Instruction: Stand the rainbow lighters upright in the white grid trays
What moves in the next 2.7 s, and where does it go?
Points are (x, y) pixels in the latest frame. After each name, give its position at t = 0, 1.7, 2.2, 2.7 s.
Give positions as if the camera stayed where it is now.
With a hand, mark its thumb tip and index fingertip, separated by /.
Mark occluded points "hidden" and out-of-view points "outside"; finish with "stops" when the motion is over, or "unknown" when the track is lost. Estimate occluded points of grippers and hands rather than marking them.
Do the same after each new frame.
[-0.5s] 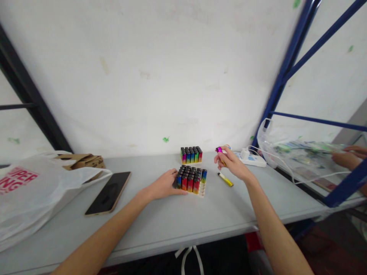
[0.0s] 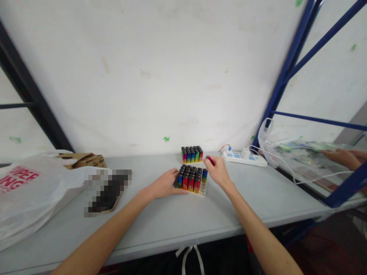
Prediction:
magenta-to-yellow gradient lighter: (212, 162) (204, 178) stops
white-to-yellow gradient lighter: hidden hidden (226, 180) (215, 158)
right hand: (203, 157)/(210, 167) (203, 177)/(206, 173) (222, 176)/(222, 172) (209, 158)/(212, 162)

